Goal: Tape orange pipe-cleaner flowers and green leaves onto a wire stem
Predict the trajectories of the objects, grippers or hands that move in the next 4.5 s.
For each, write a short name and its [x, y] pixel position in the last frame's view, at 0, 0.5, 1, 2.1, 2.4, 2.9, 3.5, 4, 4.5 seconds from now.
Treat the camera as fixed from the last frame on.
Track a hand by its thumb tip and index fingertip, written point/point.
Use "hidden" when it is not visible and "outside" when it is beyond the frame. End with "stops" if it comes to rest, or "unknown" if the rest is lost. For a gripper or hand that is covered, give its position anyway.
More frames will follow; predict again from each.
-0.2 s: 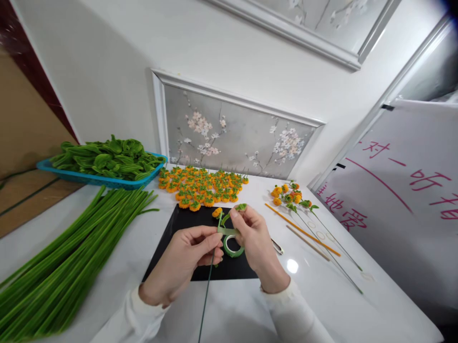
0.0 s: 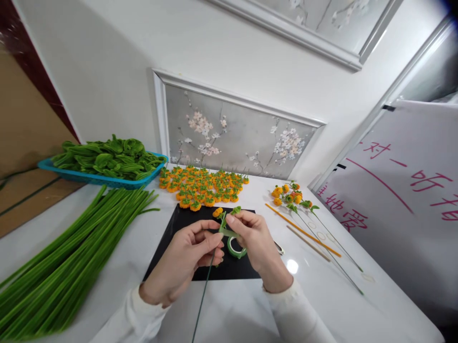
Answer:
wire stem with green leaves: [210, 267] [203, 267] [204, 271] [202, 275] [200, 268] [202, 271] [203, 272] [205, 269] [205, 269]
left hand: [224, 234]/[221, 229] [222, 230]/[223, 237] [223, 230]/[228, 235] [223, 230]/[224, 245] [221, 228]/[222, 241] [221, 229]/[223, 237] [221, 230]/[222, 246] [226, 231]/[225, 239] [219, 227]/[218, 250]
right hand: [228, 216]/[233, 228] [223, 219]/[227, 229] [222, 220]/[222, 230] [222, 224]/[222, 233] [220, 223]/[219, 230] [220, 224]/[216, 229] [221, 224]/[218, 235] [221, 223]/[219, 232] [219, 225]/[218, 229]

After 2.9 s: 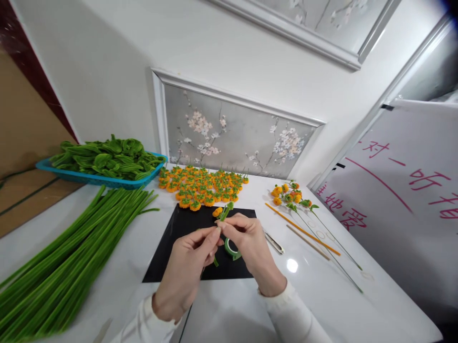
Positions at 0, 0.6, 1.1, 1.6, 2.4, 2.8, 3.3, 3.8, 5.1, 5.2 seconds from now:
left hand: [222, 229]/[224, 236] [222, 230]/[222, 245] [226, 230]/[225, 239] [220, 226]/[218, 249] [221, 233]/[217, 250] [229, 230]/[227, 233] [227, 235]/[224, 248] [229, 230]/[226, 240] [218, 223]/[212, 226] [216, 223]/[210, 226]
right hand: [220, 223]/[216, 229] [221, 223]/[218, 234] [221, 223]/[219, 231] [219, 225]/[218, 228] [222, 228]/[220, 229] [225, 222]/[226, 226] [226, 225]/[219, 226] [227, 224]/[227, 228] stops

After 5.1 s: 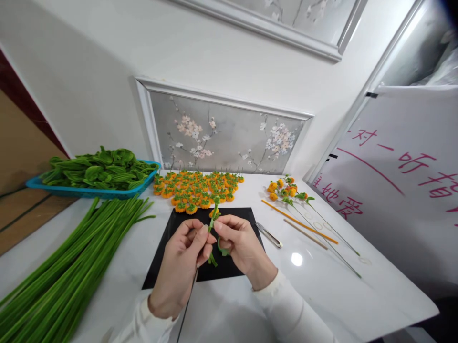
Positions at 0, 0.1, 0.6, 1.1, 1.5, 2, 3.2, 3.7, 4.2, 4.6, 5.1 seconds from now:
wire stem with green leaves: [197, 271] [196, 271] [198, 272] [202, 266] [203, 265] [205, 268] [237, 240] [213, 241] [202, 262] [201, 268] [201, 267]
green floral tape roll: [224, 246] [225, 246] [223, 250] [226, 248] [225, 242] [225, 249] [242, 234] [236, 234] [239, 238] [241, 243] [231, 244]
left hand: [210, 225]/[205, 228] [209, 225]/[203, 229] [211, 226]/[211, 230] [221, 233]/[214, 232] [219, 231]/[216, 247] [219, 232]/[216, 251] [236, 213]/[236, 212] [217, 213]/[215, 216] [206, 218]/[205, 226] [206, 224]/[206, 234] [209, 227]/[208, 238]
right hand: [216, 224]/[217, 226] [215, 224]/[218, 227] [213, 229]/[209, 228] [224, 220]/[222, 223] [224, 218]/[220, 220] [220, 224]/[214, 223] [234, 213]/[234, 220] [211, 220]/[211, 204] [240, 224]/[235, 222] [242, 229]/[236, 232] [205, 203]/[202, 208]

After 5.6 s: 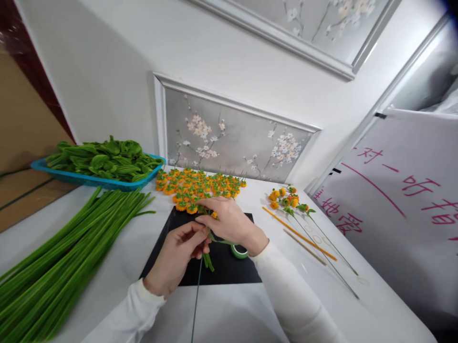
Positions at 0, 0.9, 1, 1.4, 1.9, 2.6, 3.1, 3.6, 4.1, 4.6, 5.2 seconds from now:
orange pipe-cleaner flower: [215, 215] [215, 215] [215, 215] [215, 215] [215, 216] [226, 201] [226, 203] [223, 203] [219, 204] [219, 205] [226, 209]
left hand: [212, 227]/[208, 239] [212, 229]/[210, 239] [212, 229]/[209, 239] [206, 224]/[203, 234] [204, 223]/[202, 236] [205, 224]/[206, 232] [208, 226]/[212, 221] [210, 231]/[215, 222] [213, 231]/[218, 230] [212, 231]/[215, 230] [216, 235]/[221, 228]
right hand: [199, 216]/[194, 206] [215, 208]/[207, 202] [206, 212]/[200, 205] [221, 203]/[214, 189] [217, 225]/[221, 226] [219, 216]/[219, 219] [214, 216]/[214, 218] [213, 218]/[213, 223] [208, 225]/[212, 226] [210, 225]/[212, 228] [214, 226]/[220, 229]

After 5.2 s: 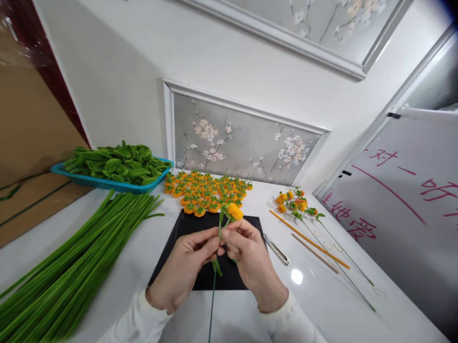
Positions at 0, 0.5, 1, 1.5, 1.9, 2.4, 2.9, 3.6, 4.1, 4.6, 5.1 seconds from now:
wire stem with green leaves: [215, 276] [218, 278] [219, 276] [218, 276] [220, 278] [220, 283] [223, 287] [221, 286] [218, 285] [216, 287] [214, 284]
orange pipe-cleaner flower: [235, 212] [240, 217] [240, 215] [237, 216] [236, 215] [239, 219] [244, 224] [242, 225] [235, 216] [240, 217] [232, 212]
left hand: [225, 239]/[230, 232] [229, 243]/[228, 250] [229, 240]/[229, 260] [227, 239]/[230, 254] [230, 243]/[230, 261] [231, 245]/[227, 265] [234, 253]/[232, 279] [233, 249]/[229, 271] [237, 244]/[237, 257] [231, 246]/[231, 268] [235, 247]/[235, 260]
right hand: [224, 230]/[230, 233] [227, 234]/[232, 239] [228, 234]/[232, 238] [226, 236]/[231, 240] [227, 236]/[230, 242] [231, 241]/[226, 245] [231, 248]/[231, 253] [230, 247]/[230, 255] [230, 236]/[231, 242] [229, 242]/[228, 239] [229, 237]/[231, 244]

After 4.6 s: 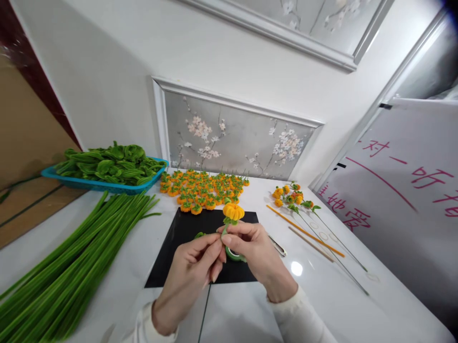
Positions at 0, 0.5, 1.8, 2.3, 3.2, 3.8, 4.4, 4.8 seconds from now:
wire stem with green leaves: [211, 281] [209, 279] [215, 278] [222, 273] [218, 270] [210, 270] [206, 270] [206, 269]
orange pipe-cleaner flower: [233, 212] [226, 208] [221, 219] [220, 211] [235, 211] [244, 209] [234, 205] [221, 200]
left hand: [225, 241]/[226, 262] [230, 242]/[230, 255] [220, 237]/[215, 244] [226, 237]/[223, 231] [226, 238]/[223, 234] [229, 237]/[229, 250] [220, 232]/[217, 249] [218, 231]/[212, 231]
right hand: [223, 237]/[222, 234] [223, 232]/[225, 240] [217, 245]/[218, 251] [221, 233]/[224, 244] [224, 234]/[219, 249] [227, 232]/[220, 228] [222, 232]/[216, 229] [218, 235]/[214, 241]

